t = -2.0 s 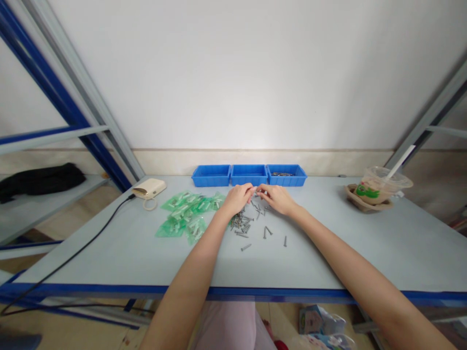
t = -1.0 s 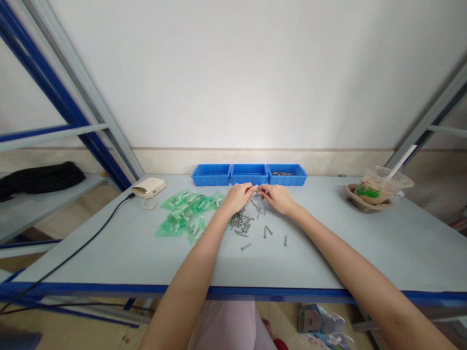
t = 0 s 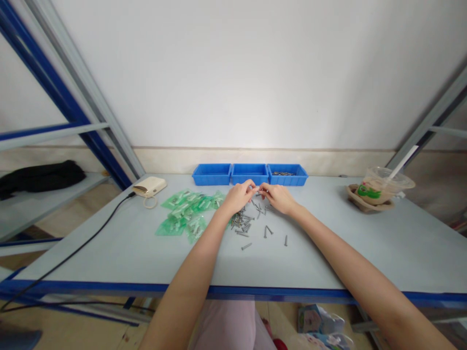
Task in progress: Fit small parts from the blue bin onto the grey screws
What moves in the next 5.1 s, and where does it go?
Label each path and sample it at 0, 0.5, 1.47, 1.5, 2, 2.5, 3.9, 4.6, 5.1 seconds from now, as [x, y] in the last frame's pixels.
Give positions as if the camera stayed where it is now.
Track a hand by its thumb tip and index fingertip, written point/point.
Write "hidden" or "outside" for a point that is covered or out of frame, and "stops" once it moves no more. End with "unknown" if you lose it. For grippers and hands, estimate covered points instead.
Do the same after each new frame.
grey screw: hidden hidden hidden hidden hidden hidden hidden [247, 208] [260, 192]
left hand: [258, 189]/[256, 193] [257, 189]/[255, 195] [257, 189]/[255, 195] [257, 190]/[255, 195] [257, 188]/[254, 196] [256, 188]/[253, 197] [244, 178]/[243, 192] [251, 187]/[248, 198] [256, 192]/[255, 191]
right hand: [261, 191]/[260, 193] [261, 191]/[258, 194] [261, 192]/[259, 195] [261, 192]/[259, 195] [260, 192]/[258, 194] [260, 192]/[259, 193] [240, 213]/[243, 211] [248, 210]/[248, 211] [264, 192]/[264, 194]

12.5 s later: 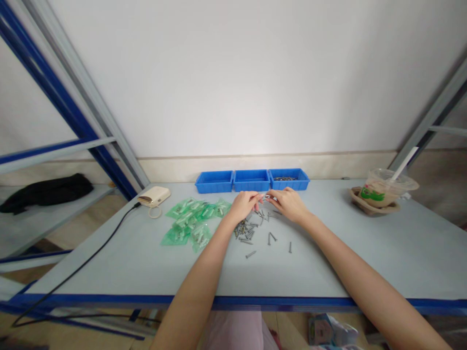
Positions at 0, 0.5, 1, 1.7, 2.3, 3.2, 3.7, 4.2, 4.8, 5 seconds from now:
left hand: [263, 195]/[263, 204] [264, 194]/[261, 207] [264, 196]/[263, 204] [260, 189]/[257, 209] [237, 180]/[242, 197] [259, 195]/[256, 199] [263, 203]/[262, 201] [263, 199]/[262, 200] stops
right hand: [268, 198]/[267, 199] [269, 196]/[268, 197] [268, 197]/[270, 205] [268, 195]/[267, 202] [254, 212]/[250, 211] [262, 205]/[262, 205] [269, 198]/[268, 200] stops

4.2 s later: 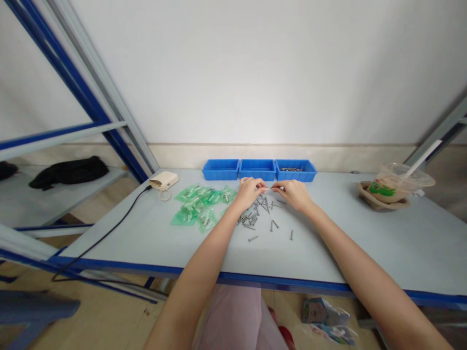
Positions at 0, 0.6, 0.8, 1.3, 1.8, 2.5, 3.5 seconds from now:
left hand: [267, 189]/[266, 189] [268, 187]/[267, 190] [269, 187]/[267, 192] [269, 183]/[268, 194] [268, 188]/[263, 198] [267, 185]/[265, 192] [267, 186]/[267, 191]

